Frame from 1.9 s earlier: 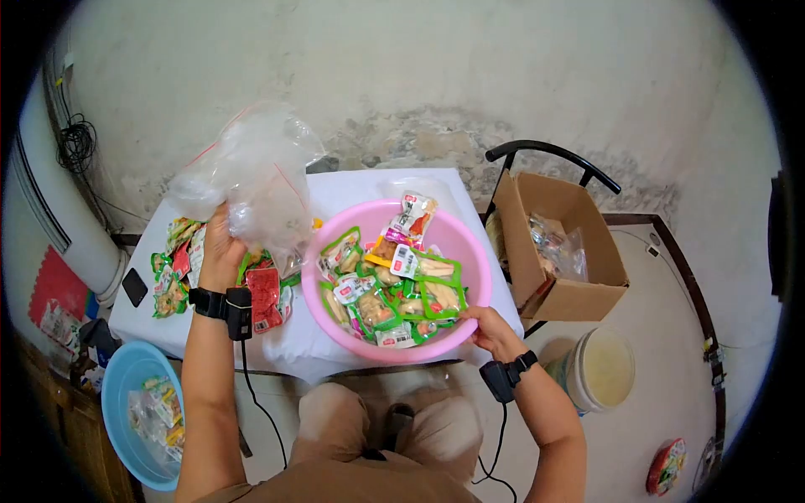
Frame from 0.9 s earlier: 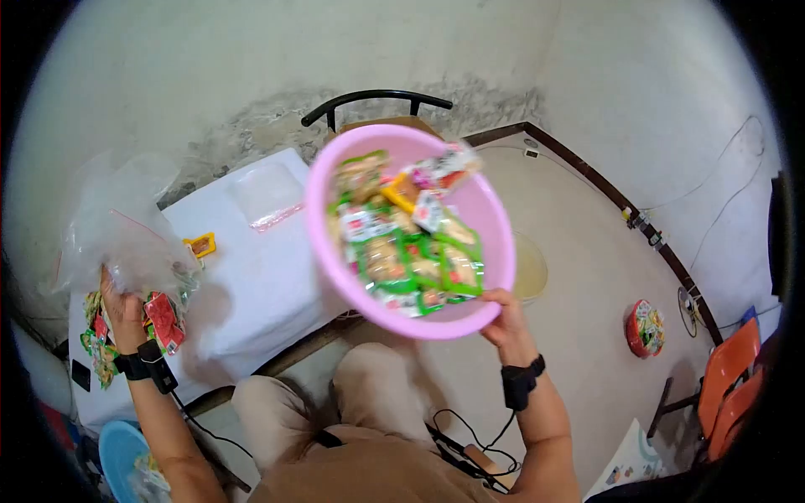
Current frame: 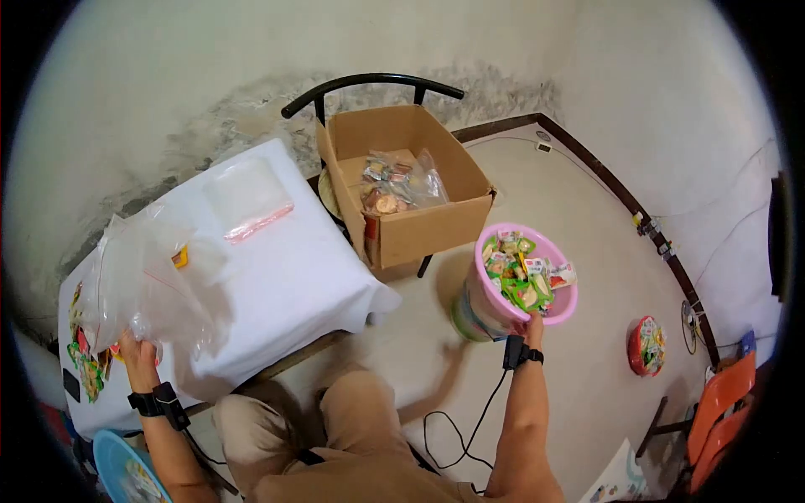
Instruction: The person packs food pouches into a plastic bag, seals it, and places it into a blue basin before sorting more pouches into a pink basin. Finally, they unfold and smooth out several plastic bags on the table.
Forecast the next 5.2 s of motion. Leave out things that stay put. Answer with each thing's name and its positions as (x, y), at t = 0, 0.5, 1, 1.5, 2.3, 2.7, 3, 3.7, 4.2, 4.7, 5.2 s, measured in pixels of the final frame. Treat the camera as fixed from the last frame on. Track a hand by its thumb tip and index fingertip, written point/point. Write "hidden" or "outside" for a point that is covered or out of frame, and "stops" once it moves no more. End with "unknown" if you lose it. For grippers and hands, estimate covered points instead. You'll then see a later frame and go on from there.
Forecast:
pink basin of food pouches: (526, 274) (536, 275) (524, 312) (506, 323) stops
bunch of clear plastic bags: (156, 279) (157, 297) (138, 301) (137, 250) (163, 266) (171, 285) stops
clear zip plastic bag: hidden hidden hidden hidden hidden (225, 313) (235, 312) (254, 299) (274, 266) (271, 286) (288, 298)
left hand: (139, 328)/(135, 310) (157, 339)/(159, 327) (131, 323)/(131, 306) (132, 274)/(107, 249) (182, 318)/(167, 291) (203, 323)/(197, 299) (208, 312)/(207, 297) (186, 286)/(188, 271) (240, 304)/(248, 292) (234, 296)/(244, 291) (228, 303)/(238, 297)
right hand: (527, 304)/(518, 306) (541, 305)/(533, 301) (532, 355)/(524, 352) (482, 319)/(499, 289) (271, 316)/(259, 285) (230, 320)/(215, 295) (246, 294)/(243, 290) (289, 269)/(291, 275) (306, 262)/(304, 263) (301, 273)/(304, 276) (334, 260)/(331, 254)

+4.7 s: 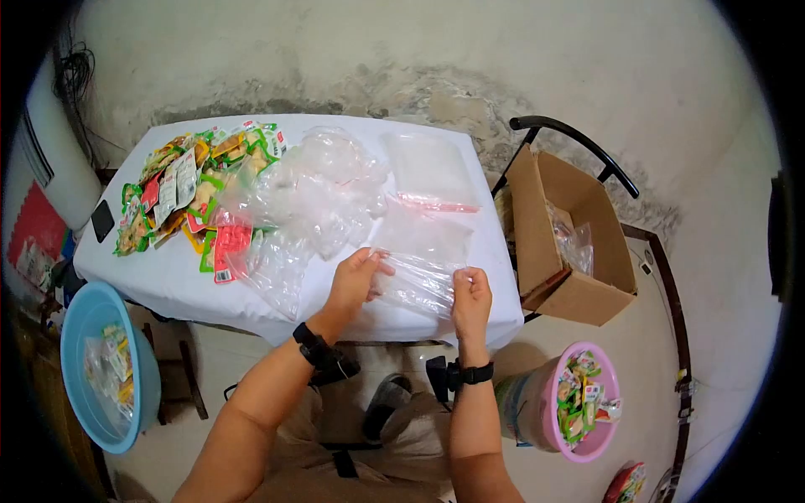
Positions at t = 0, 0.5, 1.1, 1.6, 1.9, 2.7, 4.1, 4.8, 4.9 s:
clear zip plastic bag: (419, 264) (423, 283) (424, 267) (427, 281) (422, 288) (424, 287) (457, 263) stops
left hand: (376, 251)/(386, 252) (364, 255)/(373, 254) (375, 267)/(371, 239) (377, 245)/(380, 239) (383, 251)/(388, 256) (424, 283)/(433, 261) (376, 270)/(378, 250) (370, 279)/(378, 254) (357, 301)/(366, 271)
right hand: (459, 268)/(457, 273) (488, 273)/(482, 266) (512, 274)/(503, 265) (511, 290)/(496, 281) (493, 281)/(489, 267) (484, 290)/(483, 267) (416, 301)/(426, 269) (381, 253)/(388, 237) (393, 252)/(396, 237)

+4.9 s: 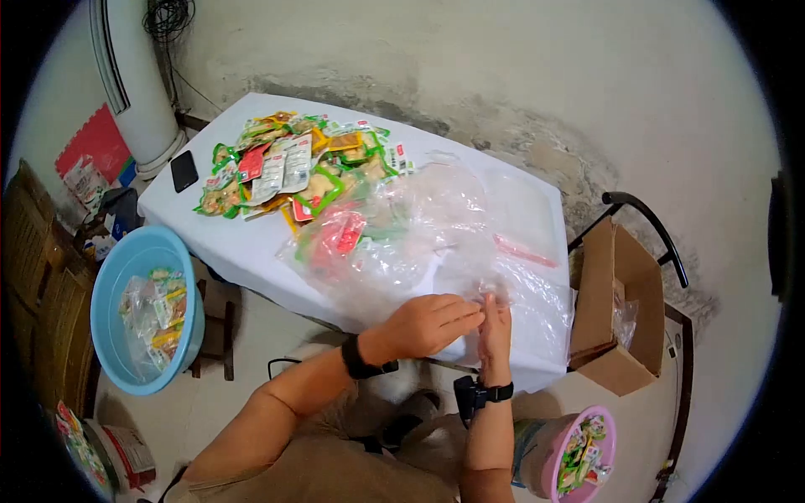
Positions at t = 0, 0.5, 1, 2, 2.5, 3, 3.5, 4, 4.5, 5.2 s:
clear zip plastic bag: (409, 277) (385, 268) (387, 243) (536, 303) (532, 314) (540, 324) (531, 336) (526, 333) (511, 337) (531, 304)
left hand: (457, 331)/(475, 309) (320, 260)/(332, 231) (331, 197)/(354, 163) (448, 277)/(458, 242) (476, 263)/(479, 261) (479, 264)/(490, 272) (473, 262)/(482, 273) (466, 255)/(469, 259) (485, 280)/(485, 288) (453, 244)/(464, 246)
right hand: (488, 293)/(490, 278) (494, 275)/(502, 243) (455, 286)/(474, 244) (548, 302)/(548, 299) (565, 314)/(561, 317) (562, 330)/(584, 312) (563, 321)/(563, 319) (553, 316)/(547, 318) (510, 355)/(513, 341) (539, 317)/(531, 315)

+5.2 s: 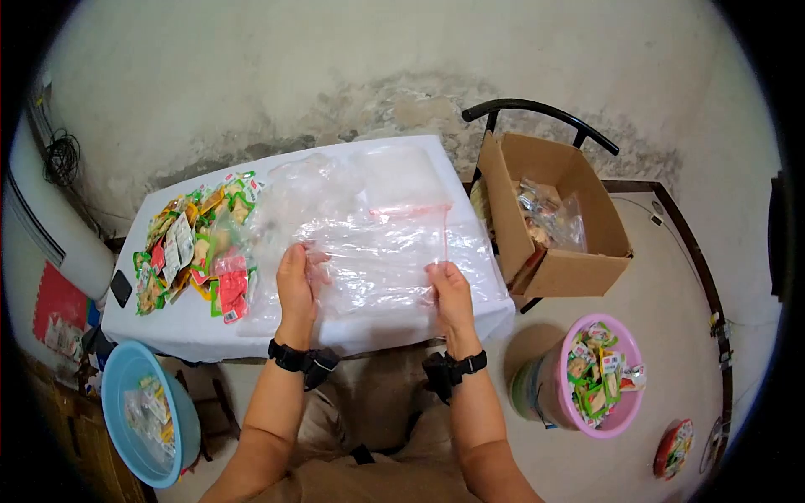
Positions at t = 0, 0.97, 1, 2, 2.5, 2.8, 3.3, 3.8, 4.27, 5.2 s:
clear zip plastic bag: (375, 262) (433, 265) (432, 265) (432, 263) (427, 265) (427, 265) (427, 265) (427, 265) (427, 265) hidden
clear zip plastic bag: hidden hidden hidden hidden hidden hidden (260, 314) (191, 299) (404, 251) (402, 279)
left hand: (290, 243)/(307, 239) (404, 300)/(412, 274) (402, 297)/(411, 272) unknown
right hand: (427, 266)/(420, 268) (487, 265)/(492, 268) (486, 265)/(492, 269) (452, 267)/(471, 240) unknown

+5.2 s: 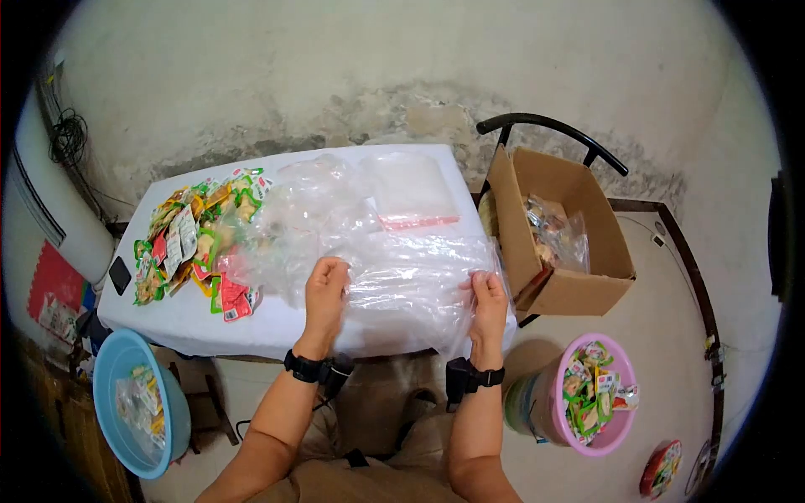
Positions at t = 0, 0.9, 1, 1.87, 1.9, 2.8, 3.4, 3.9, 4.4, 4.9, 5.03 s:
clear zip plastic bag: (409, 289) (411, 278) (424, 275) (441, 274) (440, 275) (432, 274) (455, 277) stops
clear zip plastic bag: hidden hidden hidden hidden hidden hidden hidden hidden (298, 215) (295, 223) (331, 272)
left hand: (343, 264)/(348, 268) (327, 249)/(331, 242) (355, 263)/(363, 255) (414, 274)/(423, 259) (413, 273)/(422, 257) unknown
right hand: (478, 272)/(468, 272) (475, 278)/(471, 279) (483, 275)/(478, 278) (495, 271)/(495, 277) (495, 271)/(496, 277) (463, 259)/(478, 240) (443, 297)/(452, 272) (418, 288)/(429, 269) (395, 305)/(404, 286) (390, 298)/(406, 273) (391, 297)/(399, 267)

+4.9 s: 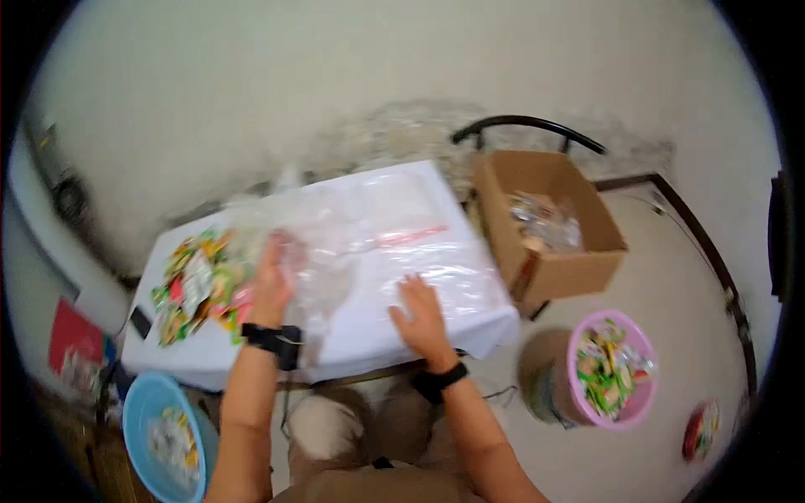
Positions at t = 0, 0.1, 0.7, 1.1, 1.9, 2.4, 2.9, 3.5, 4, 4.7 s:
clear zip plastic bag: (296, 251) (333, 290) (373, 314) (383, 323) (354, 294) (352, 296) (374, 288) (395, 295) (425, 282) (424, 283)
left hand: (272, 238)/(280, 230) (310, 261)/(320, 256) (303, 281)/(309, 268) (350, 311)/(339, 291) (288, 278)/(300, 269) (277, 275)/(288, 262) (328, 298)/(335, 297) (334, 306)/(337, 299) (371, 294)/(360, 268) (409, 298)/(405, 267)
right hand: (390, 306)/(401, 282) (389, 304)/(394, 277) (435, 283)/(426, 283) (432, 286)/(425, 286) (407, 306)/(413, 295) (414, 308)/(414, 305) (432, 293)/(437, 294) (452, 283)/(448, 287) (476, 260)/(480, 251) (455, 265)/(460, 243)

